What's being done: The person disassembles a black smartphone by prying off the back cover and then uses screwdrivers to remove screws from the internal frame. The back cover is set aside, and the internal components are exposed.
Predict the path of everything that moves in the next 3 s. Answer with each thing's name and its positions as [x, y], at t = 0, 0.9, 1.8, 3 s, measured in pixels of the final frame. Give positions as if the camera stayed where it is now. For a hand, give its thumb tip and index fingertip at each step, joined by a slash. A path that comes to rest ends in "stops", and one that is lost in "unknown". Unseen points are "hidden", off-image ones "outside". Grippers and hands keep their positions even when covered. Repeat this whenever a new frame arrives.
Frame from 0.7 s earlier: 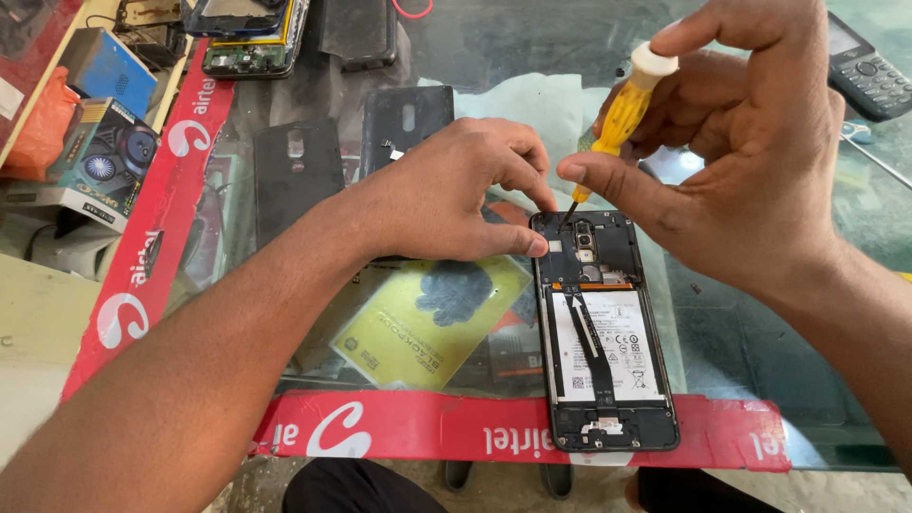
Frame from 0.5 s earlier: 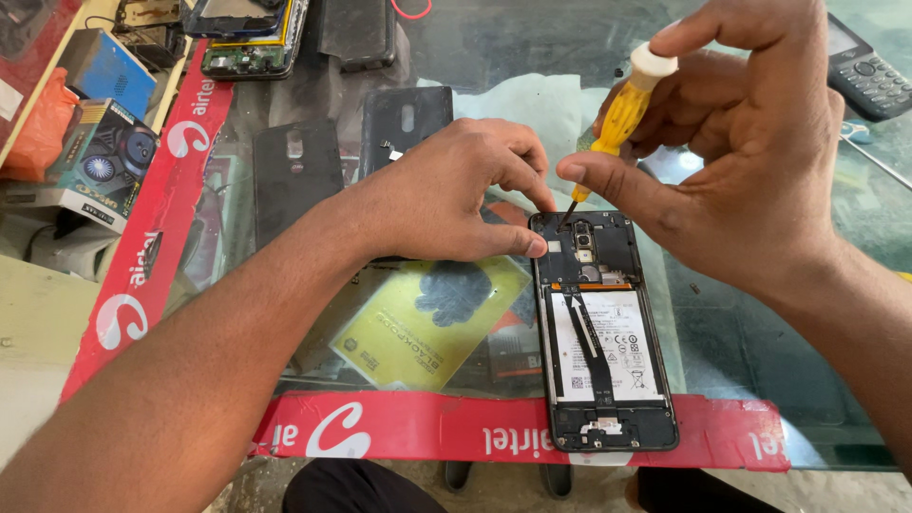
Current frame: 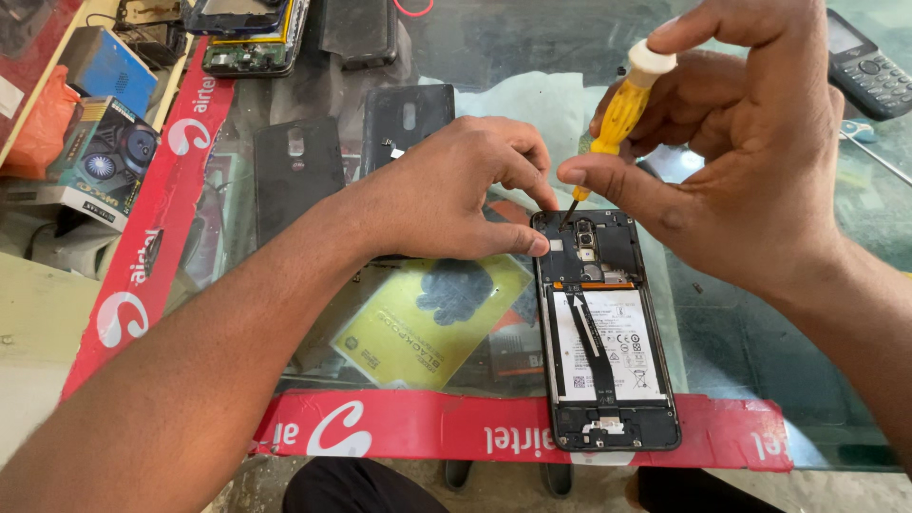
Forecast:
yellow screwdriver with white cap: [618, 120] [632, 133] [615, 140] [632, 124]
right hand: [586, 167]/[681, 55] [575, 174]/[644, 70] [580, 173]/[576, 38] [604, 162]/[646, 26]

